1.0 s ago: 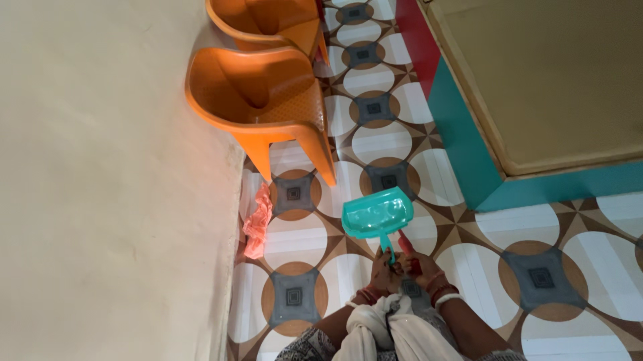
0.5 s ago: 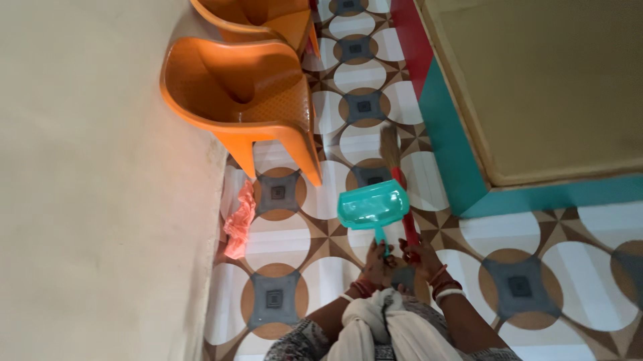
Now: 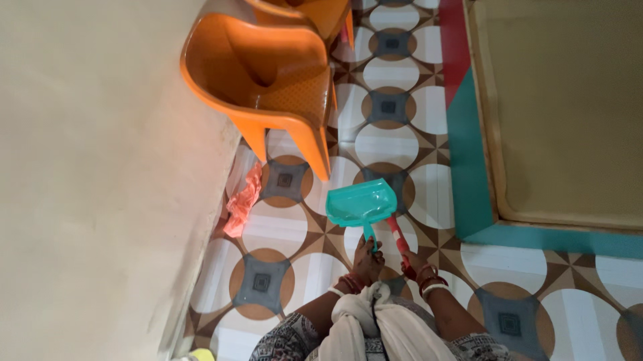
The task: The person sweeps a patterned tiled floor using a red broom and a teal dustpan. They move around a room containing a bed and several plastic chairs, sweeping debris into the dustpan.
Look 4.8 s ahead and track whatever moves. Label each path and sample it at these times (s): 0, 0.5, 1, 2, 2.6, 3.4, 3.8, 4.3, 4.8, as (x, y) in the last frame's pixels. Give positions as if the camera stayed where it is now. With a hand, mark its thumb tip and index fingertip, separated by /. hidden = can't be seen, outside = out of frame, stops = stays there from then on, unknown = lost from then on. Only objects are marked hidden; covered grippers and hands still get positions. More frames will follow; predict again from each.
teal plastic dustpan: (362, 206) (365, 205) (375, 191) (377, 174) (381, 168) (376, 161) (379, 160) (381, 158) (380, 163)
red-handled broom: (394, 226) (390, 228) (396, 218) (396, 198) (401, 201) (410, 187) (393, 186) (406, 178) (396, 189)
left hand: (373, 238)/(371, 235) (376, 237)/(375, 233) (383, 222)/(381, 217) (381, 203)/(379, 202) (384, 195)/(382, 193) (381, 189)/(381, 188) (384, 189)/(384, 186) (386, 184)/(386, 184) (386, 190)/(386, 189)
right hand: (399, 246)/(399, 253) (392, 257)/(393, 260) (390, 234)/(392, 239) (391, 217)/(391, 220) (390, 232)/(395, 230) (393, 213)/(398, 216) (388, 199)/(386, 200) (396, 197)/(398, 203) (393, 205)/(394, 207)

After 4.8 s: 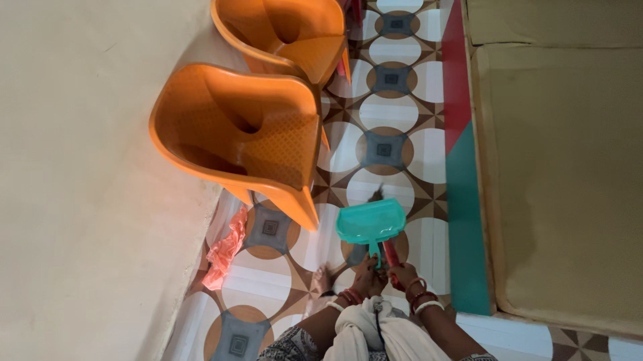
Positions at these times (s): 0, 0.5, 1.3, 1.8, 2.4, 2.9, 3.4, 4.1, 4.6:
teal plastic dustpan: (371, 223) (383, 219) (392, 210) (389, 203) (395, 189) (400, 184) (396, 180) (394, 175) (387, 175)
red-handled broom: (389, 248) (414, 240) (407, 237) (413, 231) (417, 213) (408, 213) (422, 203) (405, 207) (421, 200)
left hand: (377, 254)/(377, 253) (386, 250)/(385, 248) (396, 238)/(400, 241) (392, 237)/(391, 233) (398, 223)/(396, 220) (403, 215)/(404, 211) (399, 214)/(398, 211) (398, 210)/(398, 204) (393, 214)/(394, 211)
right hand: (386, 268)/(387, 268) (402, 259)/(402, 263) (404, 253)/(407, 242) (403, 254)/(403, 256) (410, 230)/(417, 223) (404, 228)/(405, 236) (413, 218)/(416, 212) (397, 220)/(399, 215) (402, 214)/(403, 221)

